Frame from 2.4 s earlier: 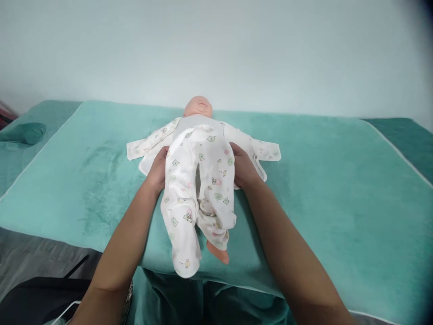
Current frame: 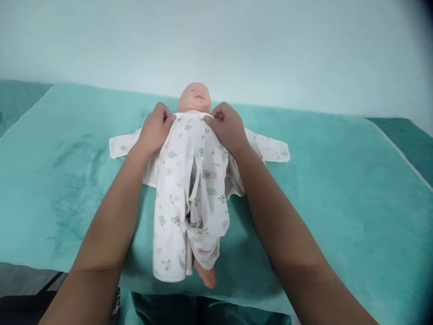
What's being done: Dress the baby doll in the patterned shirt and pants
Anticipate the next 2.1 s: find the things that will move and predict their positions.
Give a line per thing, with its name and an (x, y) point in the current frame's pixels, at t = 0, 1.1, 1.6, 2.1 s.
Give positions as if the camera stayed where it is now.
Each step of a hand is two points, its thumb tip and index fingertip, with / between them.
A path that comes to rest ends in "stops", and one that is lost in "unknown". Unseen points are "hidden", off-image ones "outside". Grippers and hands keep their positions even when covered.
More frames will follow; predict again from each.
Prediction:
left hand: (176, 118)/(169, 118) (169, 128)/(174, 128) (166, 152)/(169, 153) (176, 157)/(180, 145)
right hand: (205, 118)/(212, 120) (222, 130)/(218, 127) (220, 149)/(216, 148) (220, 150)/(218, 146)

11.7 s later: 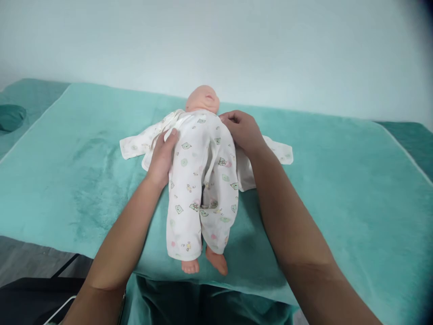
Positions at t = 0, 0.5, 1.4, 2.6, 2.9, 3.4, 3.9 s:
white patterned baby pants: (201, 176) (201, 175) (200, 192) (201, 188) (201, 203) (200, 204) (197, 186)
baby doll: (203, 104) (202, 103) (204, 116) (202, 112) stops
left hand: (175, 128)/(178, 128) (180, 138)/(180, 133) (189, 266)/(188, 248) (221, 275)/(217, 250) (224, 283)/(227, 262) (209, 304)/(225, 301) (158, 194)/(158, 179)
right hand: (221, 119)/(220, 122) (220, 116)/(223, 120) (197, 257)/(191, 256) (219, 252)/(215, 244) (243, 290)/(238, 291) (234, 287)/(226, 284) (237, 194)/(226, 188)

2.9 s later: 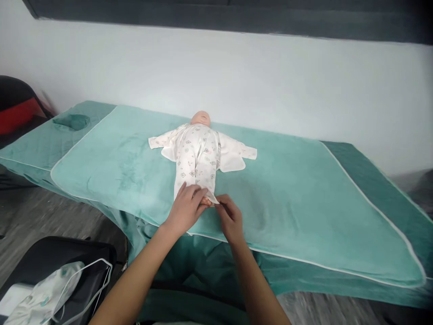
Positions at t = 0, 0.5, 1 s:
left hand: (207, 204)/(209, 192) (198, 208)/(206, 207) (172, 168)/(173, 160)
right hand: (216, 203)/(214, 204) (214, 212)/(209, 212) (220, 170)/(214, 167)

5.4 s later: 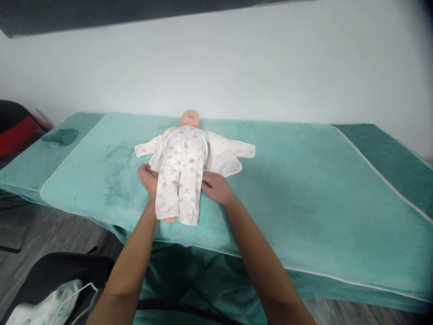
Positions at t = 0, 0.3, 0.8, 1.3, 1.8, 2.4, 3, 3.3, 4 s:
white patterned baby pants: (182, 172) (180, 191) stops
white patterned baby shirt: (192, 148) (192, 148) (188, 150) (181, 147) (178, 151) (179, 145) (186, 155) stops
left hand: (151, 170)/(151, 165) (146, 170)/(147, 167) (151, 158)/(151, 158) (149, 157)/(149, 158) (154, 154)/(154, 156) (189, 158)/(189, 163) (184, 127)/(186, 130) (185, 128)/(188, 129) (187, 123)/(186, 123)
right hand: (201, 182)/(199, 188) (206, 179)/(200, 181) (229, 167)/(238, 160) (179, 174)/(166, 169) (176, 132)/(168, 124) (187, 126)/(184, 128) (193, 129)/(195, 133) (190, 122)/(189, 125) (189, 123)/(188, 126)

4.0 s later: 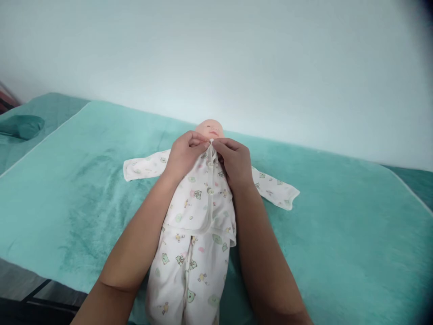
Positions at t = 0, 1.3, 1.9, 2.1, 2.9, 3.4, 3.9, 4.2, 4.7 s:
right hand: (214, 143)/(210, 146) (202, 154)/(209, 144) (207, 153)/(207, 143) (208, 152)/(207, 143) (210, 144)/(209, 146) (212, 142)/(214, 145) (211, 145)/(212, 148) (211, 143)/(214, 149) (213, 140)/(215, 146)

